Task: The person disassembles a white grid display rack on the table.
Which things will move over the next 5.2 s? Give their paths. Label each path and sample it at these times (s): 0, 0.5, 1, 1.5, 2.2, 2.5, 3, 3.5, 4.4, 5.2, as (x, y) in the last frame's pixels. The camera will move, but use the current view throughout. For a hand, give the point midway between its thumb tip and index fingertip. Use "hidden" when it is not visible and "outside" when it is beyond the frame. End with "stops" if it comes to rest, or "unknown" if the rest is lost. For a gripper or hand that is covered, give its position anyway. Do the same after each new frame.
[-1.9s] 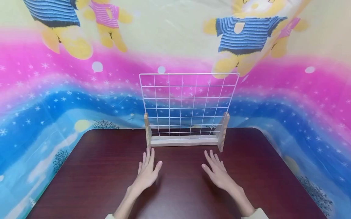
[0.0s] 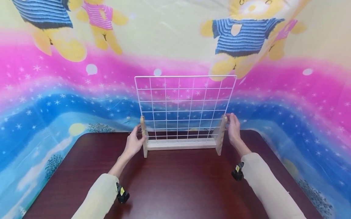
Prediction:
left hand: (145, 130) (145, 130) (145, 131) (145, 132) (143, 134) (152, 133) (160, 128) (164, 124) (166, 124) (167, 122)

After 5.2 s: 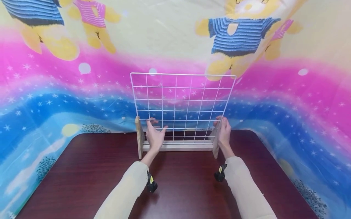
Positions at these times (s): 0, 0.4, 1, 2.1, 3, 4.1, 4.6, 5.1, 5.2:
white wire grid panel: (182, 110) (181, 109) (181, 108) (181, 107) (181, 105) (182, 102) (181, 100) stops
left hand: (163, 122) (163, 122) (162, 120) (163, 118) (162, 117) (162, 114) stops

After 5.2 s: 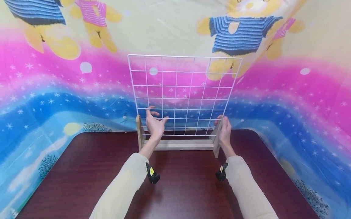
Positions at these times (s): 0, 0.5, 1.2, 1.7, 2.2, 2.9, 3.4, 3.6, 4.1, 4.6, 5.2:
white wire grid panel: (183, 99) (183, 97) (184, 94) (183, 92) (183, 90) (179, 84) (182, 82) (183, 80) (182, 79) (183, 77) (184, 76)
left hand: (163, 111) (163, 110) (163, 108) (164, 106) (163, 104) (161, 100) (162, 98) (162, 96) (162, 95) (162, 94) (161, 92)

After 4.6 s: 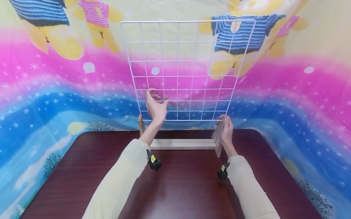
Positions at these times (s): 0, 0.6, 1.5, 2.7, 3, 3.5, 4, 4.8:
white wire grid panel: (185, 76) (186, 75) (186, 71) (177, 81) (177, 89) (173, 100) (168, 108) (164, 123)
wooden rack base: (181, 144) (181, 144) (181, 144) (181, 145) (182, 145) (182, 147) (184, 151) (185, 157)
left hand: (164, 93) (164, 91) (163, 88) (154, 98) (151, 104) (149, 115) (144, 121) (139, 133)
right hand: (226, 117) (225, 117) (226, 117) (226, 118) (226, 119) (228, 122) (232, 131) (235, 146)

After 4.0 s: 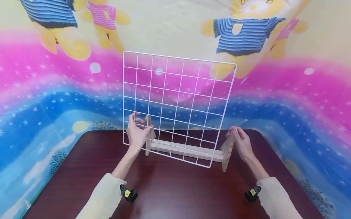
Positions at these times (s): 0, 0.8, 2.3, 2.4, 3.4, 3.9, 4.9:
white wire grid panel: (171, 107) (167, 122) (159, 147) (159, 147) (162, 158) (163, 165) (164, 173)
wooden rack base: (186, 150) (187, 155) (203, 163) (203, 163) (213, 166) (222, 169) (227, 167)
left hand: (148, 119) (143, 131) (136, 144) (136, 145) (138, 155) (139, 158) (143, 160)
right hand: (233, 131) (236, 145) (251, 174) (251, 175) (262, 178) (272, 184) (274, 186)

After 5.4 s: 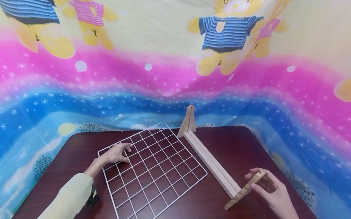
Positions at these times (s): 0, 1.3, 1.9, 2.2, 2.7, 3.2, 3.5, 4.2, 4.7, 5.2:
left hand: (132, 153) (132, 154) (131, 153) (135, 160) (138, 179) (138, 183) (137, 184) (136, 184) (135, 182) (136, 180)

